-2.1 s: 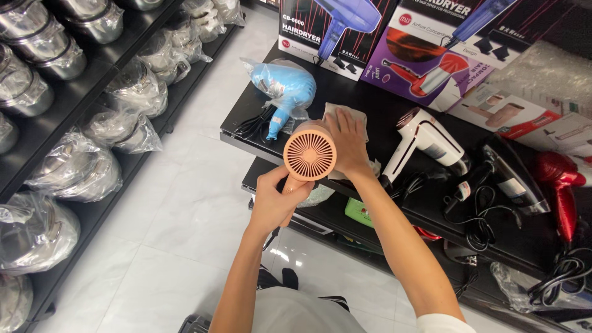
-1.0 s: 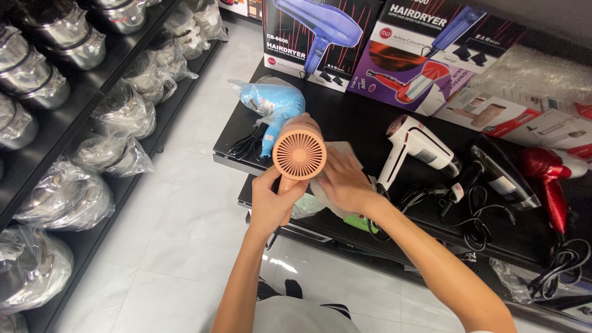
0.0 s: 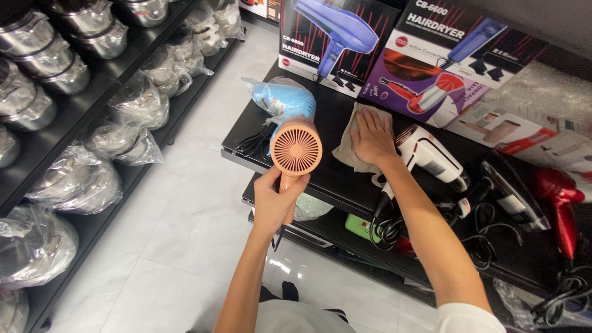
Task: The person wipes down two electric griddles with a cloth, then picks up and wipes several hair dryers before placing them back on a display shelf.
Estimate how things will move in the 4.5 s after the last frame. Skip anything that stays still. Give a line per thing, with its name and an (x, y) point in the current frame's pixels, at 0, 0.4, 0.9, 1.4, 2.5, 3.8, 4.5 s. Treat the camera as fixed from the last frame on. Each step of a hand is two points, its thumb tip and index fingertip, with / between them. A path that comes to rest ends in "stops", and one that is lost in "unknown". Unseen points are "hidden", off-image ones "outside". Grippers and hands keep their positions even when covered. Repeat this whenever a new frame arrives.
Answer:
peach hair dryer: (296, 151) (295, 155) (302, 159) (294, 152) (292, 154) (296, 160) (302, 165)
beige cloth: (356, 141) (327, 177) (349, 133) (339, 177) (355, 137) (332, 176) (336, 157)
left hand: (307, 178)/(304, 171) (306, 179)/(303, 170) (311, 183)/(308, 175) (308, 178)/(305, 170) (307, 180)/(304, 172) (310, 186)/(306, 180) (314, 190)/(311, 183)
right hand: (352, 129)/(359, 111) (312, 177)/(307, 155) (343, 125)/(347, 105) (330, 180)/(329, 155) (350, 127)/(356, 109) (319, 178)/(310, 154) (315, 164)/(311, 135)

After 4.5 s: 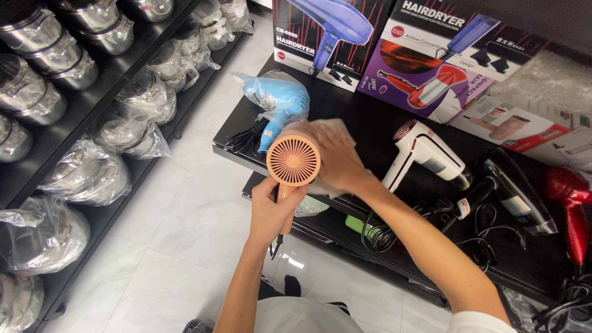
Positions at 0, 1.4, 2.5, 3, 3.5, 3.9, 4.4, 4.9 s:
peach hair dryer: (293, 161) (352, 110) (356, 119) (356, 132) stops
beige cloth: (333, 153) (335, 193) (389, 171) (388, 170) (347, 200) (351, 218) (397, 214) (432, 202)
left hand: (306, 187)/(304, 180) (351, 141)/(335, 135) (357, 149)/(347, 140) (371, 146)/(361, 162) (352, 170)/(347, 163) (356, 214)/(340, 186) (372, 190)/(366, 183) (386, 217)/(375, 192)
right hand: (312, 160)/(308, 131) (331, 184)/(324, 173) (414, 158)/(409, 140) (406, 158)/(388, 149) (361, 184)/(353, 170) (376, 197)/(345, 191) (409, 209)/(398, 187) (461, 192)/(447, 175)

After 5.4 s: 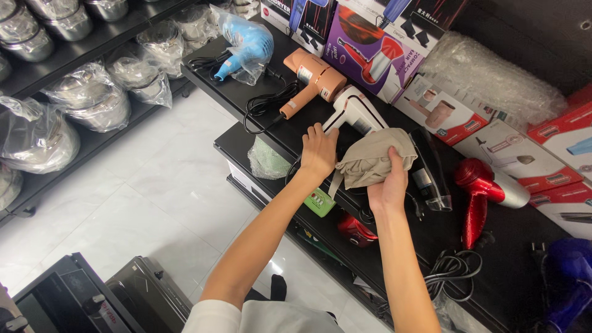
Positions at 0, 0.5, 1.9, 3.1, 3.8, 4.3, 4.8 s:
beige cloth: (373, 157) (391, 158) (341, 130) (329, 147) (366, 138) (339, 153) (347, 145)
white hair dryer: (357, 111) (365, 99) (321, 140) (305, 148) (315, 165) (308, 156) (326, 193)
left hand: (331, 155)/(332, 135) (341, 147)/(326, 109) (313, 200)/(323, 173) (306, 198)/(313, 188) (302, 205)/(312, 208) (306, 210)/(315, 190) (291, 229)/(303, 223)
right hand: (393, 149)/(389, 137) (411, 152)/(405, 136) (354, 134)/(352, 108) (326, 161)/(329, 129) (370, 145)/(344, 132) (350, 158)/(352, 131) (340, 172)/(319, 142)

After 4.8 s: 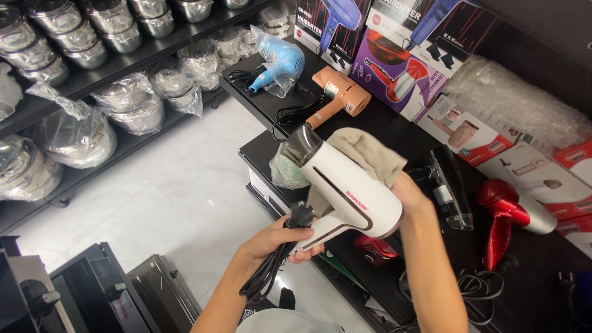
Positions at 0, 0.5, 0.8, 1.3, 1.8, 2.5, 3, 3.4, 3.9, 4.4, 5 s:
beige cloth: (368, 155) (387, 177) (374, 182) (349, 172) (338, 167) (354, 186) (347, 185) (326, 186) (348, 185) (338, 172) (329, 156)
white hair dryer: (350, 192) (331, 182) (324, 181) (317, 160) (330, 190) (328, 184) (311, 176) (308, 183) (317, 186) (308, 163) (298, 162)
left hand: (310, 234)/(322, 229) (306, 232)/(324, 229) (312, 230)/(320, 233) (319, 222)/(323, 220) (315, 236)/(319, 208) (317, 229)/(320, 200) (298, 229)/(311, 204) (302, 231)/(308, 202) (293, 237)/(309, 209) (289, 218)/(301, 187) (290, 218)/(299, 187)
right hand: (361, 180)/(341, 152) (395, 182)/(364, 155) (397, 177)/(371, 156) (331, 208)/(326, 184) (365, 180)/(340, 154) (369, 164)/(352, 147) (360, 182)/(360, 149) (339, 194)/(328, 157) (347, 157)/(323, 156) (349, 166)/(347, 137) (330, 186)/(327, 160)

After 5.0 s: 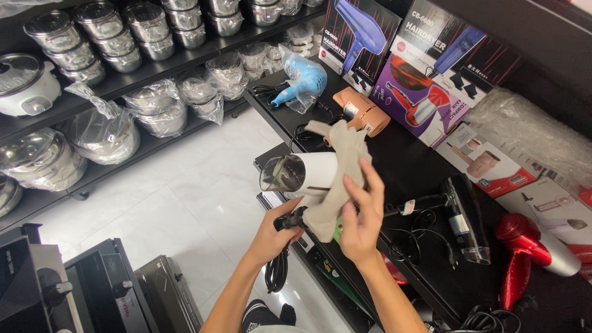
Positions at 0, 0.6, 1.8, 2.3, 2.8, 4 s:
beige cloth: (342, 171) (343, 170) (364, 180) (365, 176) (337, 173) (369, 191)
white hair dryer: (311, 174) (312, 182) (338, 207) (327, 184) (327, 199) (347, 203)
left hand: (298, 229)/(309, 199) (302, 235)/(310, 211) (322, 237)/(325, 205) (314, 230)/(318, 212) (317, 226)/(321, 208) (317, 234)/(325, 216)
right hand: (341, 201)/(341, 175) (334, 208)/(346, 184) (394, 186)/(372, 165) (366, 205)/(373, 180) (359, 209)/(346, 182) (394, 179)/(365, 169)

